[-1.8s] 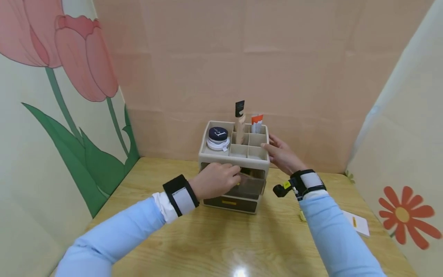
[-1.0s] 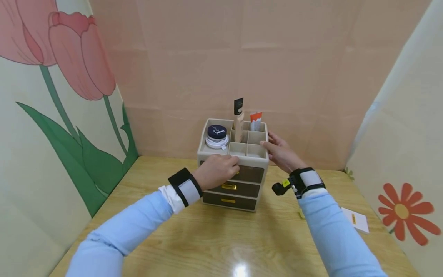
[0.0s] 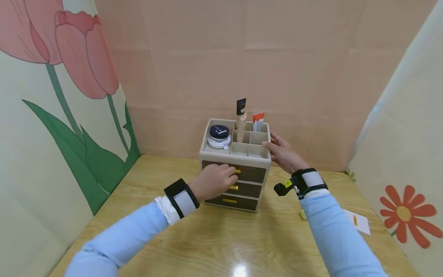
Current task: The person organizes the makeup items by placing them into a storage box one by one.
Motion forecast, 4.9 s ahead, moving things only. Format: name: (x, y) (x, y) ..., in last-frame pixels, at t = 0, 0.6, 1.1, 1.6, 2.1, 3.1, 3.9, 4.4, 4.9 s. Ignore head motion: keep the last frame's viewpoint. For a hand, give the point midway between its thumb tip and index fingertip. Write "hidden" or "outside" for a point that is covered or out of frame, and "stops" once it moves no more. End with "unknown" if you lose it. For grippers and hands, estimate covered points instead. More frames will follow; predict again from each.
smoky translucent drawer with gold handle: (233, 189) (233, 189) (232, 188) (232, 187) (232, 192) (231, 201) (231, 207) stops
left hand: (246, 178) (247, 190) (248, 189) (248, 188) (248, 190) (249, 210) (248, 224) (249, 225) (240, 187)

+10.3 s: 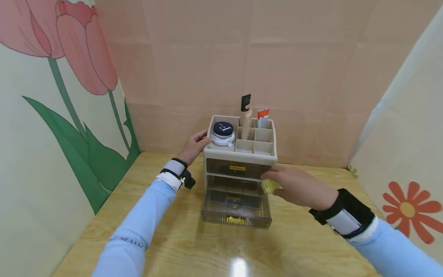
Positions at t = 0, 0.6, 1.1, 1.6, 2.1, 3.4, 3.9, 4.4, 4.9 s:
yellow nail polish bottle: (270, 185) (229, 191) (218, 195) (217, 195) (219, 194) stops
right hand: (280, 188) (239, 193) (230, 197) (229, 194) (232, 194) (332, 202) (340, 213) stops

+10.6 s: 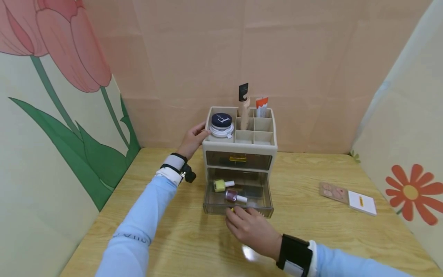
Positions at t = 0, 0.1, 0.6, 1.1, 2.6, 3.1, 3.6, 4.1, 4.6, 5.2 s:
smoky translucent drawer with gold handle: (238, 196) (238, 196) (237, 191) (237, 185) (237, 176) stops
smoky translucent drawer with gold handle: hidden hidden hidden hidden (236, 189) (236, 189) (236, 190) (236, 190) (236, 194) (236, 205)
right hand: (244, 218) (244, 217) (243, 209) (244, 198) (241, 180) (237, 195) (240, 194) (240, 194) (241, 201) (240, 220)

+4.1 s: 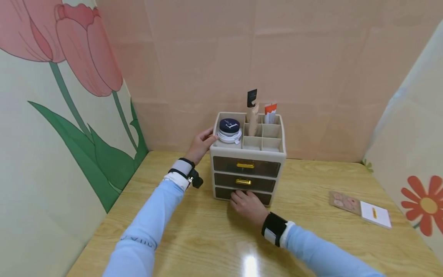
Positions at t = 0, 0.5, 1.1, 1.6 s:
smoky translucent drawer with gold handle: (242, 196) (242, 201) (243, 212) (242, 217)
right hand: (246, 200) (247, 208) (246, 228) (245, 236)

